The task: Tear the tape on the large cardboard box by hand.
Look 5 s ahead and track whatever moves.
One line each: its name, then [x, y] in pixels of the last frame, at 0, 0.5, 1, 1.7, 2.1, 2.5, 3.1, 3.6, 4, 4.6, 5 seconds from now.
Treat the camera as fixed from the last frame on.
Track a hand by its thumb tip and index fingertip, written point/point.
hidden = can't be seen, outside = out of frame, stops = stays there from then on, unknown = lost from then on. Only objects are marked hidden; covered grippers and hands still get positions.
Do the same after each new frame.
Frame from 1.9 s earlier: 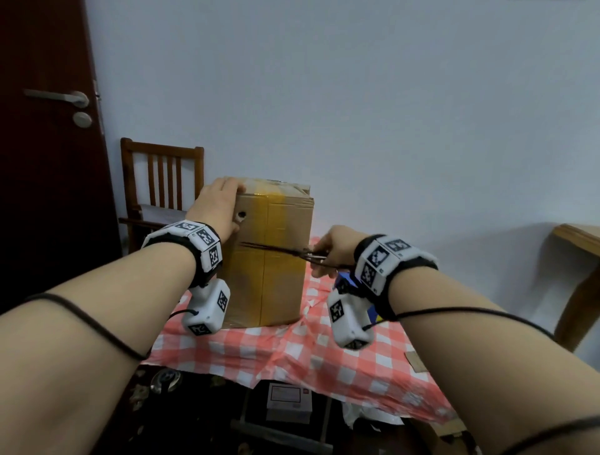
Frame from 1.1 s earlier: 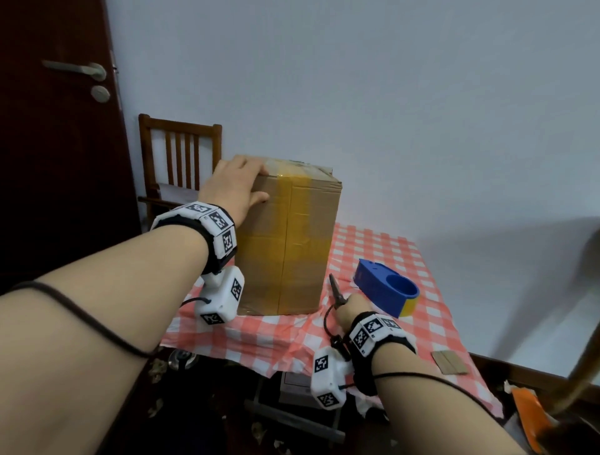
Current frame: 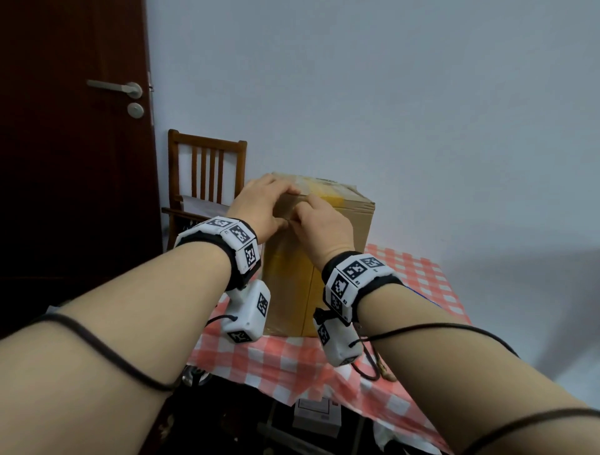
large cardboard box with yellow tape: [302, 261] [299, 261] [300, 261] [307, 258] [314, 264] [314, 264] [314, 264] [314, 264] [314, 264] [314, 264] [302, 257]
small scrap of taped cardboard: hidden hidden hidden [304, 217] [313, 227] [319, 232] [314, 238] [308, 237] [301, 235] [299, 218] [296, 215]
left hand: [289, 218]/[298, 189] [289, 215]/[297, 190] [290, 216]/[296, 188] [289, 216]/[297, 188] [292, 205]/[299, 199] [323, 240]/[321, 231] [312, 232]/[317, 236] [305, 233]/[306, 231] [298, 234]/[299, 233] [270, 203]/[271, 182] [297, 224]/[295, 182]
right hand: [292, 216]/[295, 211] [296, 217]/[299, 212] [290, 216]/[291, 215] [309, 217]/[301, 219] [320, 230]/[315, 225] [325, 240]/[319, 233] [316, 241]/[316, 241] [308, 243]/[313, 235] [304, 236]/[304, 232] [309, 214]/[305, 216] [301, 206]/[302, 203]

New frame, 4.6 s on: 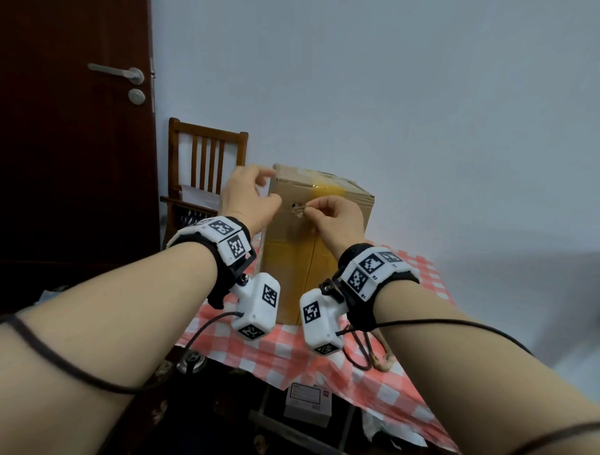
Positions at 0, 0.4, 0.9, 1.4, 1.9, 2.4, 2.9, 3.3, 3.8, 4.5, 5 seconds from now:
large cardboard box with yellow tape: [307, 248] [301, 246] [299, 246] [310, 246] [304, 223] [291, 262] [272, 280] [275, 266] [267, 263] [256, 250] [281, 256]
left hand: [272, 193]/[273, 172] [297, 215]/[297, 173] [297, 202]/[298, 175] [301, 204]/[297, 178] [288, 173]/[269, 146] [256, 208]/[225, 209] [236, 228]/[209, 228] [250, 235]/[197, 195] [255, 233]/[210, 202] [275, 224]/[238, 216] [307, 227]/[255, 211]
right hand: [309, 205]/[306, 207] [302, 197]/[303, 195] [309, 200]/[316, 180] [336, 208]/[382, 201] [325, 172]/[349, 179] [279, 225]/[297, 185] [325, 274]/[301, 227] [309, 251]/[324, 221] [298, 216]/[305, 227] [264, 241]/[267, 215] [313, 249]/[302, 225]

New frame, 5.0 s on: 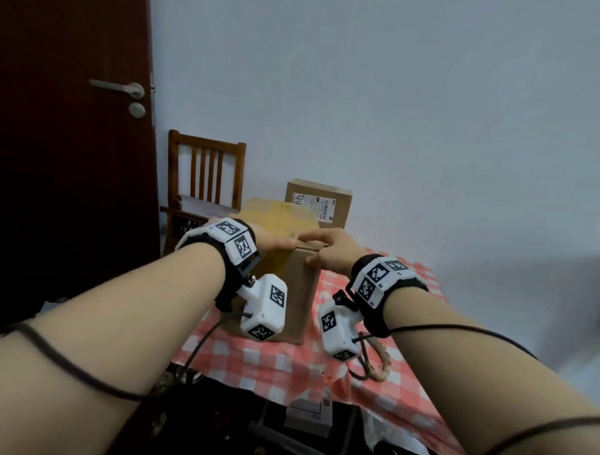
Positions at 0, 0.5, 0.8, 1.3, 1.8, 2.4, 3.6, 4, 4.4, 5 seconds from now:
large cardboard box with yellow tape: [277, 267] [292, 265] stops
small scrap of taped cardboard: hidden hidden [305, 224] [318, 218] [322, 215] [319, 231] [316, 242] [318, 240] [314, 241] [311, 240]
left hand: [300, 239]/[250, 224] [302, 227]/[290, 226] [312, 229]/[305, 229] [319, 220]/[314, 220] [321, 205]/[316, 210] [306, 224]/[310, 219] [309, 242]/[316, 236] [311, 243]/[317, 238] [311, 244]/[312, 240] [302, 238]/[312, 236]
right hand: [307, 260]/[297, 236] [335, 249]/[323, 244] [307, 224]/[308, 230] [314, 218]/[319, 222] [325, 214]/[327, 218] [322, 225]/[323, 230] [310, 238]/[327, 240] [321, 235]/[319, 231] [320, 238]/[316, 236] [313, 237]/[314, 236]

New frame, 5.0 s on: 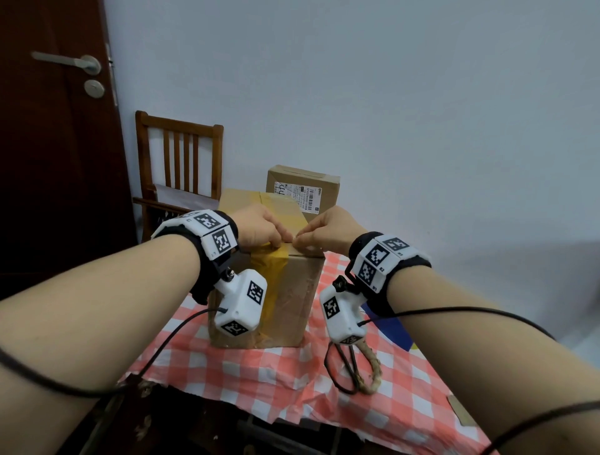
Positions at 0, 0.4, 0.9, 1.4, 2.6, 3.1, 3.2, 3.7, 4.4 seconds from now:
left hand: [280, 240]/[293, 236] [281, 242]/[298, 236] [282, 243]/[291, 234] [285, 242]/[294, 237] [294, 245]/[285, 253] [301, 239]/[287, 251] [299, 238]/[284, 249] [299, 238]/[297, 238] [342, 220]/[333, 226]
right hand: [293, 238]/[295, 237] [298, 235]/[295, 236] [297, 239]/[295, 238] [304, 239]/[293, 239] [314, 239]/[302, 237] [318, 248]/[308, 251] [313, 248]/[306, 251] [307, 252]/[303, 247] [381, 252]/[363, 245]

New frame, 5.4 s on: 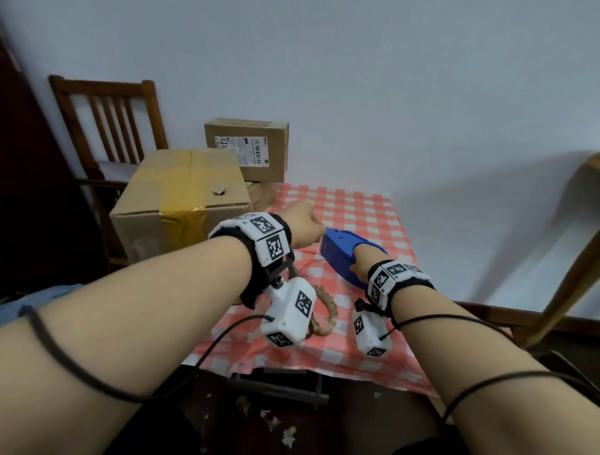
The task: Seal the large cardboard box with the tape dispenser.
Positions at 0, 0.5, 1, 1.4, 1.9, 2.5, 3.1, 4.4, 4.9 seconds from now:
blue tape dispenser: [345, 255] [370, 245] [373, 254] [375, 255] [383, 250] [402, 231] [400, 234] [360, 280] [360, 280]
strip of clear tape: hidden hidden hidden hidden hidden hidden [337, 189] [329, 186] [315, 184]
left hand: [320, 231]/[322, 241] [308, 220]/[309, 236] [332, 200]/[338, 249] [328, 230]/[321, 232] [334, 228]/[324, 220] [340, 197]/[340, 197] [318, 175]/[317, 173] [315, 170]/[329, 180] [296, 162]/[311, 169]
right hand: [353, 266]/[359, 267] [383, 216]/[386, 233] [381, 214]/[385, 242] [382, 210]/[388, 237] [389, 207]/[394, 240] [415, 185]/[443, 222] [421, 194]/[436, 235] [356, 166]/[330, 194] [323, 193]/[328, 200]

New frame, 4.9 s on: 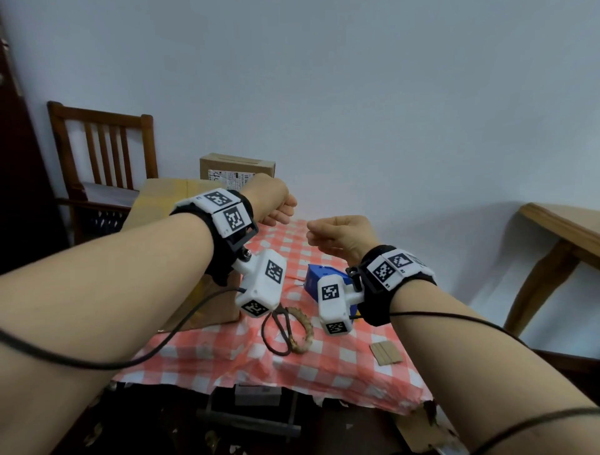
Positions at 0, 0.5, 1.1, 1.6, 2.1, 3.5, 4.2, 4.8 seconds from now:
strip of clear tape: [300, 217] [277, 202] [230, 200] [235, 206] [236, 206] [246, 208] stops
left hand: [286, 199]/[298, 205] [232, 189]/[249, 167] [200, 212]/[210, 207] [201, 216]/[223, 215] [206, 213]/[213, 225] [227, 215]/[222, 218] [211, 219]/[227, 221] [216, 212]/[231, 216]
right hand: [306, 225]/[310, 230] [291, 205]/[296, 211] [245, 208]/[246, 208] [245, 209]/[245, 212] [247, 209]/[248, 212] [256, 215]/[258, 216] stops

